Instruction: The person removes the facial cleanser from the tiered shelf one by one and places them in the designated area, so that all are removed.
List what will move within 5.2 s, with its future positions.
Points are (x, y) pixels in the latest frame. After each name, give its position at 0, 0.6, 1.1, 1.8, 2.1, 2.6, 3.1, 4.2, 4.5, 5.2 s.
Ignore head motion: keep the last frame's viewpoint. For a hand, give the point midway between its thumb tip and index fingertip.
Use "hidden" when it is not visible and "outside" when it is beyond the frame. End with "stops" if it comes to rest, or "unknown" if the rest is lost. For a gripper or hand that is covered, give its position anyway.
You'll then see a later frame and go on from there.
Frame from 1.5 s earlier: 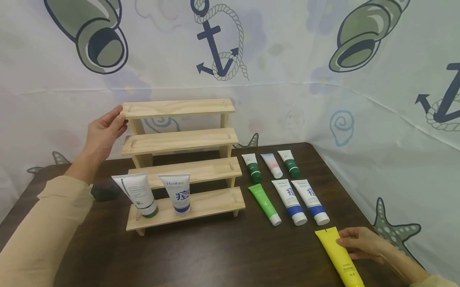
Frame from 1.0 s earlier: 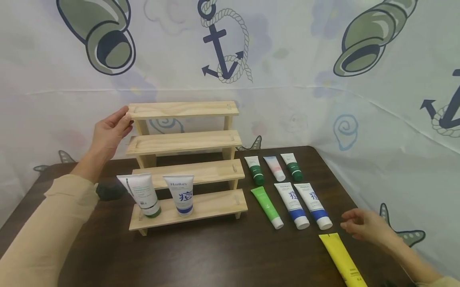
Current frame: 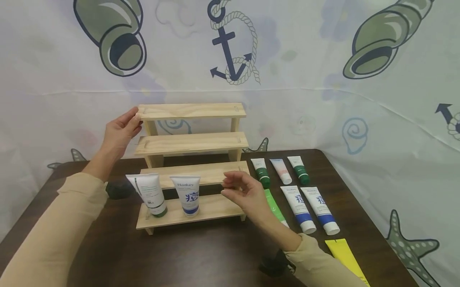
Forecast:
white and blue cleanser tube: (188, 195) (188, 195) (188, 194) (202, 196) (228, 205) (281, 235) (308, 258) (319, 267) (320, 268) (323, 268)
right hand: (218, 183) (191, 186) (188, 186) (203, 185) (230, 191) (278, 214) (301, 235) (312, 249) (313, 249) (316, 250)

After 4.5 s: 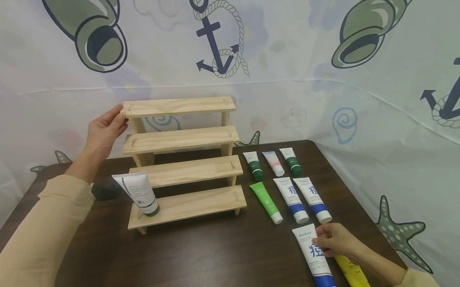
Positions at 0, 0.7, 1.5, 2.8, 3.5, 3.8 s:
right hand: (307, 238) (310, 239) (250, 189) (153, 185) (140, 182) (138, 182)

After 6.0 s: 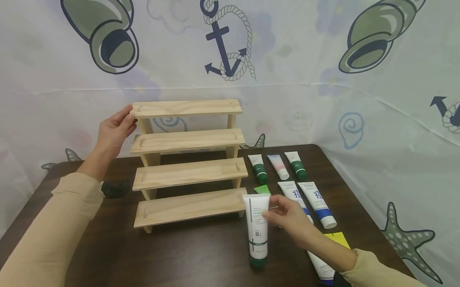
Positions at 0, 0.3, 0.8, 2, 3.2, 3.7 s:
large white cleanser tube with dark green cap: (257, 230) (276, 246) (286, 258) (289, 264) stops
right hand: (256, 209) (272, 221) (280, 238) (282, 245) (285, 247) (292, 237)

